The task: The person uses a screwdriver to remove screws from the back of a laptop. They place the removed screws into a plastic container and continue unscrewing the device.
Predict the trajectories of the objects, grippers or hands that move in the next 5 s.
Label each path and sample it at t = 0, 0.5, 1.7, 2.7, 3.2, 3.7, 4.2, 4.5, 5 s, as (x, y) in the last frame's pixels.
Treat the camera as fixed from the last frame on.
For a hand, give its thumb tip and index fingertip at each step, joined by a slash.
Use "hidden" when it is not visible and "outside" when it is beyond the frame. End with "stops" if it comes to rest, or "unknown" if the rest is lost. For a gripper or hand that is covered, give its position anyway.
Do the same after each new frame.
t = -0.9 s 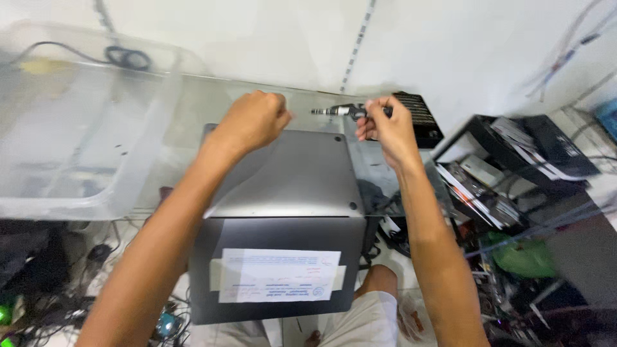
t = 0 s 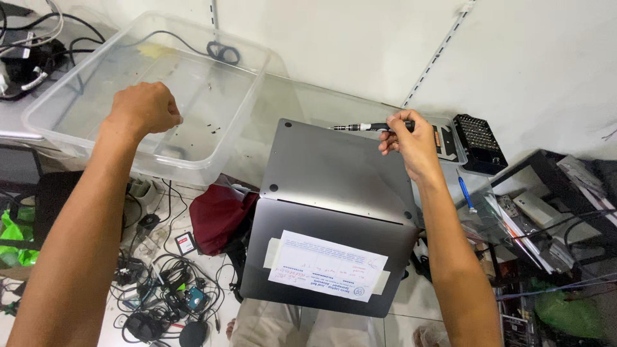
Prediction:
black and white precision screwdriver: (374, 126) (420, 136) (454, 161) (453, 157) (451, 157) (450, 158) (449, 157) (450, 159) (454, 158)
left hand: (169, 118)/(172, 117) (333, 97)/(321, 108) (430, 171)/(434, 170) (397, 169)/(409, 178) (393, 170)/(408, 178) (397, 170)/(408, 178) (405, 176)/(407, 177) stops
right hand: (389, 118)/(392, 124) (438, 124)/(442, 125) (461, 151)/(468, 151) (455, 151)/(457, 145) (450, 136)/(459, 147) (444, 146)/(458, 147) (456, 154)/(459, 142) (455, 149)/(459, 141) (462, 154)/(465, 144)

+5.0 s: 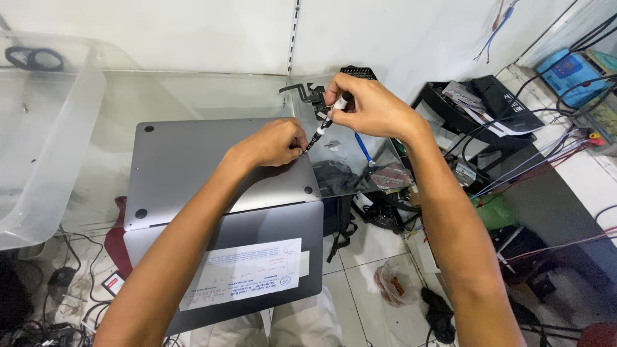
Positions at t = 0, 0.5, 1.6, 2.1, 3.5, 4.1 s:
black and white precision screwdriver: (328, 121) (335, 118) (347, 118) (98, 119) (277, 105) (277, 107)
left hand: (299, 151)/(301, 151) (301, 151)/(302, 150) (302, 134)/(291, 133) outside/(14, 148) (273, 208)/(270, 177) (287, 202)/(290, 188)
right hand: (333, 116)/(333, 104) (346, 110)/(345, 101) (357, 110)/(356, 102) (131, 88)/(135, 87) (286, 106)/(285, 100) (360, 152)/(359, 149)

